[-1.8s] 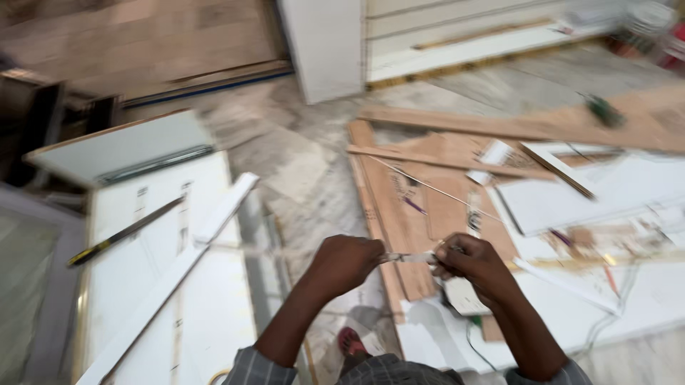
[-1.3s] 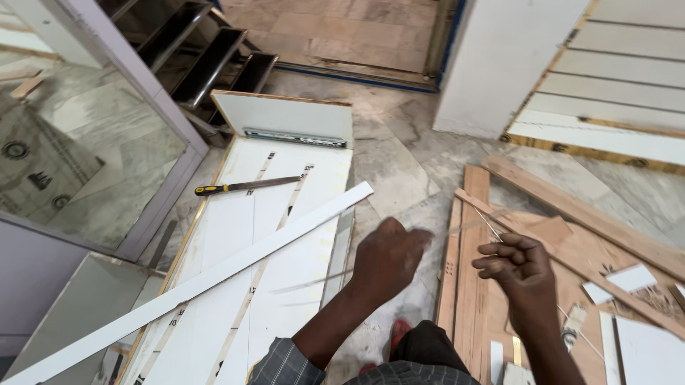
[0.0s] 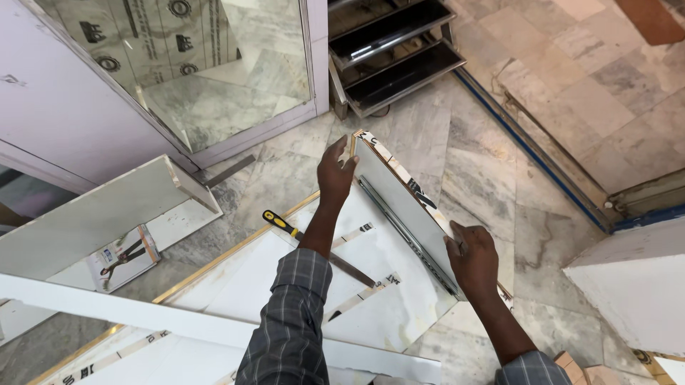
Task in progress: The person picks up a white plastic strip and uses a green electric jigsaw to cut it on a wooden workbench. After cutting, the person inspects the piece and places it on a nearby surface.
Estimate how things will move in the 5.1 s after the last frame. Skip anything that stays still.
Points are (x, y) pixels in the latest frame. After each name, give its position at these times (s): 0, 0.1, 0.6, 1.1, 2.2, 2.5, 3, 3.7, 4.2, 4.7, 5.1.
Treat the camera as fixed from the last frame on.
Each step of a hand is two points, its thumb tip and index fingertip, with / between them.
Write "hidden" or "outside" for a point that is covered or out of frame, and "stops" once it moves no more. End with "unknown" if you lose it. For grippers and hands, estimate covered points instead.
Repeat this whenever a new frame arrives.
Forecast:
medium-length printed laminate strip: (430, 206) (427, 206) (420, 200) (416, 196) (411, 187) (382, 158) (384, 159) (382, 155) stops
left hand: (356, 161)/(345, 138) (359, 155)/(348, 132) (358, 142)/(356, 129) (357, 142)/(355, 128) (357, 139)/(355, 129) (356, 140)/(354, 128) (356, 139)/(353, 128) (359, 131)/(364, 128) stops
right hand: (447, 240)/(455, 223) (446, 239)/(453, 223) (444, 239)/(452, 225) (441, 236)/(447, 223) (402, 190)/(409, 172) (381, 165)/(386, 154) (381, 164)/(384, 152) stops

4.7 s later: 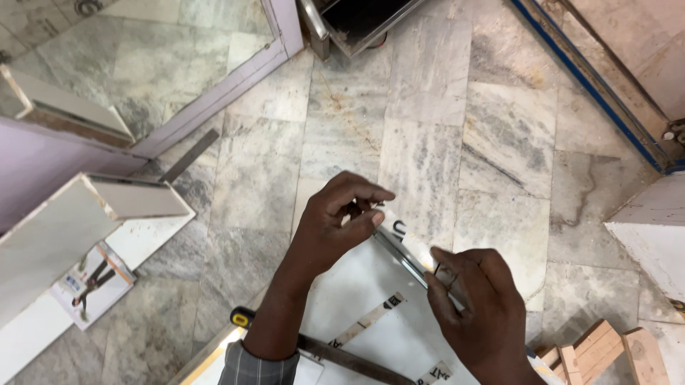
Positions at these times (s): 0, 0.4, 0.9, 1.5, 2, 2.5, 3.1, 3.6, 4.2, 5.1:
left hand: (382, 217)/(387, 202) (384, 214)/(391, 205) (395, 240)/(389, 204) (392, 238)/(389, 201) (407, 240)/(390, 200) (408, 239)/(374, 190) (405, 239)/(372, 205) (402, 237)/(373, 205) (400, 235)/(373, 203) (398, 233)/(371, 201)

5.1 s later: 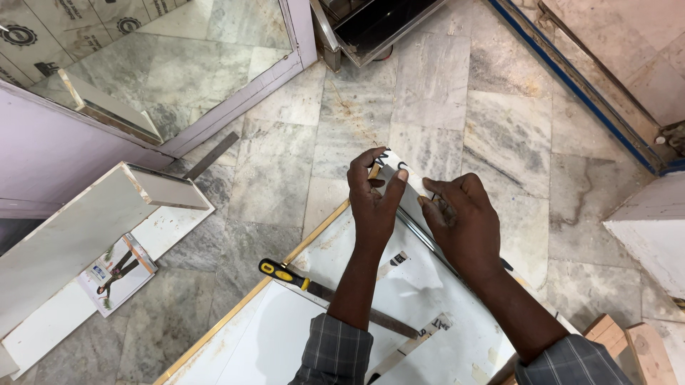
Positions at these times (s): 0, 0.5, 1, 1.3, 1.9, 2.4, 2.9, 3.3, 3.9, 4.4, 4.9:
medium-length printed laminate strip: (430, 199) (462, 232) (439, 227) (435, 229) (436, 226) (450, 228) (454, 231) (461, 232) (465, 234) (466, 233) (451, 222)
left hand: (403, 175)/(382, 152) (398, 170)/(379, 150) (381, 164)/(367, 146) (375, 163)/(363, 148) (377, 161)/(364, 144) (390, 167)/(378, 142) (399, 169)/(387, 149) (410, 178)/(410, 170) (468, 232)/(416, 189) (528, 288)/(464, 231) (543, 300)/(499, 261)
right hand: (421, 206)/(427, 183) (483, 261)/(478, 232) (572, 346)/(564, 319) (574, 359)/(568, 324) (580, 355)/(567, 322) (577, 358)/(566, 318) (575, 354)/(563, 319) (574, 353)/(563, 317) (574, 350)/(560, 317) (567, 346)/(557, 312) (566, 343)/(553, 309)

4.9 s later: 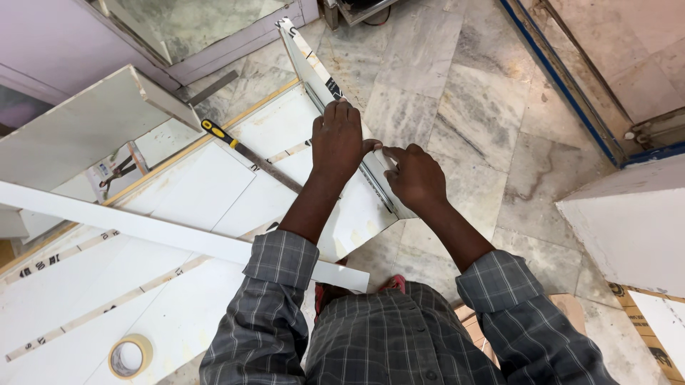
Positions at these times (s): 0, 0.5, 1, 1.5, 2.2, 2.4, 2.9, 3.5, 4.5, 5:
medium-length printed laminate strip: (337, 94) (350, 121) (354, 124) (353, 125) (343, 102) (321, 141) (332, 152) (334, 153) (315, 188) (276, 176)
file with yellow and black handle: (257, 160) (257, 160) (257, 160) (257, 160) (257, 160) (257, 160) (257, 160) (257, 160) (250, 199) (248, 208)
left hand: (382, 147)/(352, 111) (384, 167)/(347, 111) (381, 162)/(347, 108) (382, 163)/(348, 107) (320, 207)/(303, 169) (303, 209)/(291, 163) (288, 223)/(283, 183) (315, 214)/(315, 176) (281, 210)/(271, 194) (274, 210)/(267, 182)
right hand: (388, 176)/(386, 152) (418, 186)/(413, 181) (427, 209)/(423, 205) (414, 210)/(419, 196) (404, 209)/(411, 194) (379, 227)/(385, 213) (373, 231)/(381, 226) (401, 254)/(402, 253) (401, 247)/(403, 242) (356, 203)/(375, 188)

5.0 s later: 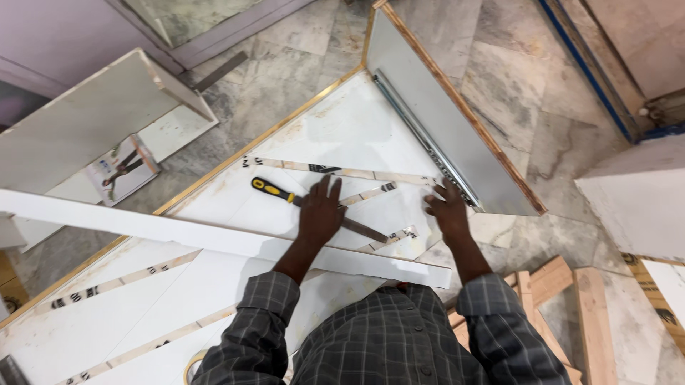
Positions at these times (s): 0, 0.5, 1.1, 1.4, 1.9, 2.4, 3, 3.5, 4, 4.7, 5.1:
medium-length printed laminate strip: (337, 171) (329, 160) stops
long white strip: (187, 233) (187, 233) (157, 224) (197, 228) (239, 219) (205, 198) (167, 192) (174, 195) (220, 198) (271, 193) (274, 179)
file with yellow and black handle: (319, 209) (318, 210) (318, 210) (318, 210) (318, 211) (310, 200) (211, 260) (216, 289) stops
left hand: (346, 210)/(338, 180) (350, 195)/(341, 166) (377, 305)/(370, 285) (376, 330)/(361, 318) (373, 351)/(358, 342) outside outside outside outside (306, 381)/(299, 376) (302, 376)/(295, 372)
right hand: (430, 197)/(444, 180) (415, 216)/(419, 198) (390, 280)/(388, 253) (390, 288)/(378, 252) (383, 239)/(381, 224) (355, 220)/(359, 203) (261, 258)/(263, 244) (251, 262)/(241, 234) (255, 259)/(242, 224) (310, 243)/(276, 215) (301, 216)/(268, 195)

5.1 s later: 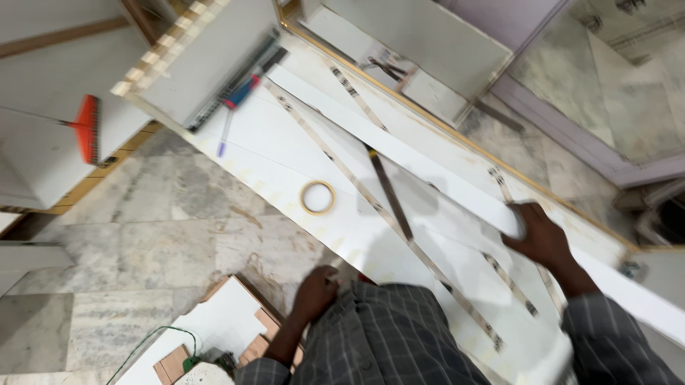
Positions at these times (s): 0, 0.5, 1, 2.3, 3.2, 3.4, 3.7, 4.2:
long white strip: (471, 198) (449, 184) (449, 184) (449, 184) hidden hidden hidden hidden
long printed laminate strip: (375, 205) (375, 205) (369, 208) (333, 187) hidden hidden hidden hidden
left hand: (338, 282)/(333, 273) (355, 290)/(347, 279) (363, 284)/(357, 275) (246, 253)/(249, 249) (7, 280)/(16, 267) (30, 306)/(0, 319) (36, 335)/(8, 353) outside
right hand: (501, 239)/(508, 205) (458, 263)/(464, 256) (470, 282)/(474, 278) (301, 215)/(303, 204) (68, 268)/(103, 287) (34, 323)/(62, 353) (0, 369)/(45, 375) outside

